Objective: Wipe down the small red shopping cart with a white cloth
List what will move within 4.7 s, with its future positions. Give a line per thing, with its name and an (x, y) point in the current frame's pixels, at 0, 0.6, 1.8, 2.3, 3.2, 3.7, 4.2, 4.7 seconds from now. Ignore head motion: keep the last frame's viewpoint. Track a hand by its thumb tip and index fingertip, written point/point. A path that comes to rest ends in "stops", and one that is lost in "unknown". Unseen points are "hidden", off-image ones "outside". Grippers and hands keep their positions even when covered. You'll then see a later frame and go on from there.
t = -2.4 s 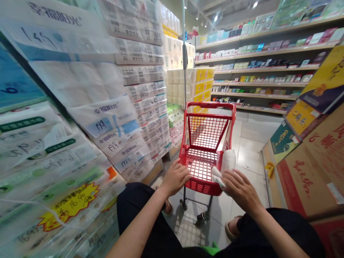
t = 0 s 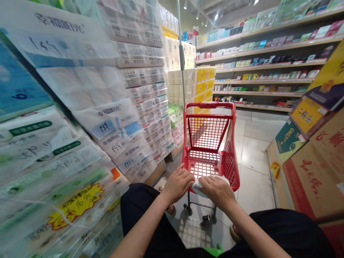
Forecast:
white cloth: (210, 183) (219, 189) (208, 187) (218, 165) (238, 139) (232, 148) (188, 180) (219, 159)
left hand: (194, 182)/(194, 182) (204, 188)/(200, 183) (198, 184)/(201, 183) (195, 186)/(195, 188) (180, 169)/(178, 174) (175, 166)/(177, 171) (177, 167)/(178, 172) (175, 168)/(174, 174)
right hand: (199, 185)/(204, 185) (213, 189)/(217, 186) (209, 191)/(207, 184) (221, 161)/(221, 160) (245, 139)/(244, 133) (234, 146)/(233, 142) (190, 180)/(189, 174) (221, 160)/(216, 155)

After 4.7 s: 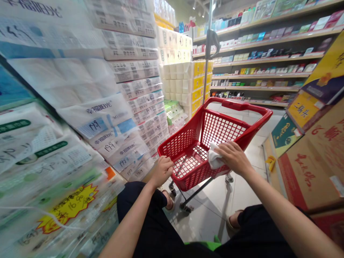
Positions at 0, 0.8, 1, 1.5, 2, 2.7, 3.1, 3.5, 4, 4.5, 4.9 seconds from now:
white cloth: (216, 156) (207, 157) (201, 160) (237, 146) (238, 143) (214, 154) (234, 163) (220, 162) (189, 172) (224, 167) (244, 149)
left hand: (171, 166)/(170, 172) (189, 169)/(189, 167) (189, 168)/(186, 169) (188, 169)/(183, 172) (187, 169)/(183, 172) (187, 170)/(184, 172) (187, 170)/(184, 172) (189, 169)/(185, 173) (185, 173)/(183, 175) (185, 173)/(185, 173) (186, 174)/(185, 174)
right hand: (217, 157)/(213, 151) (209, 160)/(207, 154) (206, 164)/(201, 158) (245, 147)/(238, 140) (240, 154)/(237, 142) (222, 175)/(219, 163) (238, 169)/(236, 162) (215, 168)/(220, 158) (192, 184)/(187, 175) (228, 166)/(225, 160) (248, 151)/(256, 144)

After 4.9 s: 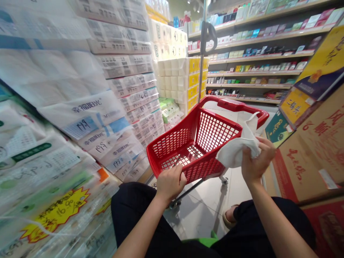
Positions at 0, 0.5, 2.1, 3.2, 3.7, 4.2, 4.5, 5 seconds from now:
white cloth: (240, 146) (209, 157) hidden (202, 161) (205, 163) (202, 174) (210, 175) (217, 173)
left hand: (182, 173)/(182, 173) (182, 174)/(183, 174) (184, 177)/(183, 177) (184, 174)/(186, 163) (177, 179)/(175, 168) (184, 177)/(183, 173) (190, 183)/(189, 174) (189, 175)/(184, 174)
right hand: (244, 148)/(252, 142) (196, 165)/(193, 157) unknown

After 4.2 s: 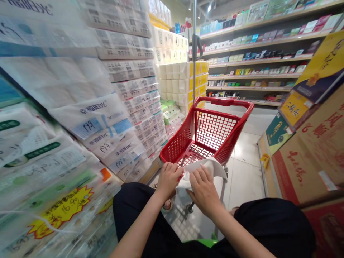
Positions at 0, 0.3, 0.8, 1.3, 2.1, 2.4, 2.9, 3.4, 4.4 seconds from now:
small red shopping cart: (204, 145) (204, 146) (201, 144) (203, 145) (199, 142) (203, 142) (204, 143) (196, 143) (202, 144)
white cloth: (202, 173) (209, 175) (216, 173) (222, 175) (222, 177) (230, 177) (244, 167) (233, 167) (223, 168)
left hand: (184, 176)/(183, 173) (190, 182)/(189, 173) (189, 174)/(184, 173) (199, 184)/(202, 179) (203, 177)/(201, 164) (200, 165)/(203, 156) (198, 150)/(201, 147) (197, 153)/(194, 153) (201, 154)/(206, 149)
right hand: (189, 185)/(190, 178) (204, 185)/(202, 179) (211, 179)/(211, 174) (208, 182)/(209, 179) (207, 181)/(209, 177) (216, 182)/(220, 180) (233, 174)/(236, 173) (219, 166)/(223, 165) (211, 159)/(213, 159)

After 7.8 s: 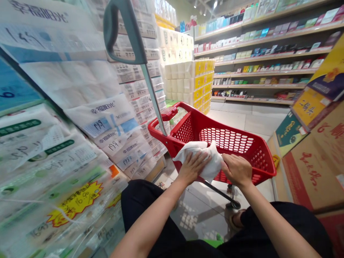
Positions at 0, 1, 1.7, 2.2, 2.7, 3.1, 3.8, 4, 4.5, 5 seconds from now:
white cloth: (201, 158) (195, 156) (194, 156) (171, 145) (193, 155) (177, 145) (190, 149) (180, 143) (204, 160) (208, 161)
left hand: (202, 167)/(208, 158) (200, 154)/(200, 147) (212, 156)/(208, 156) (173, 144)/(178, 136) (190, 168)/(190, 160) (177, 157)/(177, 150) (187, 151)/(194, 141) (177, 145)/(182, 136) (209, 158)/(208, 151) (198, 147)/(194, 147)
right hand: (221, 162)/(224, 161) (216, 158)/(219, 160) (214, 158)/(216, 160) (211, 158)/(215, 159) (213, 158)/(217, 159) (211, 158)/(216, 158) (215, 159)/(217, 159) (215, 159)/(218, 159) (216, 160)/(217, 152) (215, 157)/(215, 152)

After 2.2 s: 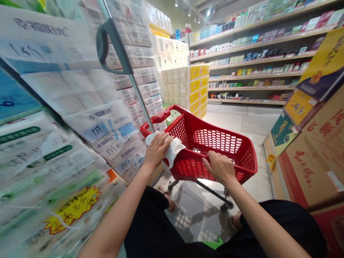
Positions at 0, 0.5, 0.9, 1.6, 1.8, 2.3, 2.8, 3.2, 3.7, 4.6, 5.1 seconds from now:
white cloth: (168, 147) (190, 156) (173, 148) (186, 150) (176, 145) (200, 161) (204, 161) (198, 165) (242, 175) (206, 165) (241, 179)
left hand: (170, 146)/(174, 139) (187, 169)/(187, 162) (174, 159)/(173, 152) (184, 153)/(189, 143) (173, 147)/(178, 139) (205, 158)/(204, 152) (193, 149)/(190, 149) (193, 149)/(192, 147) (190, 149)/(191, 148) (192, 151)/(192, 151) (190, 149)/(188, 149)
right hand: (206, 159)/(210, 159) (208, 159)/(212, 160) (206, 158)/(211, 159) (210, 159)/(212, 159) (210, 159)/(213, 159) (210, 160)/(212, 152) (210, 158)/(210, 152) (194, 153)/(195, 153) (243, 169)/(244, 168) (212, 162)/(205, 153) (246, 178)/(244, 171)

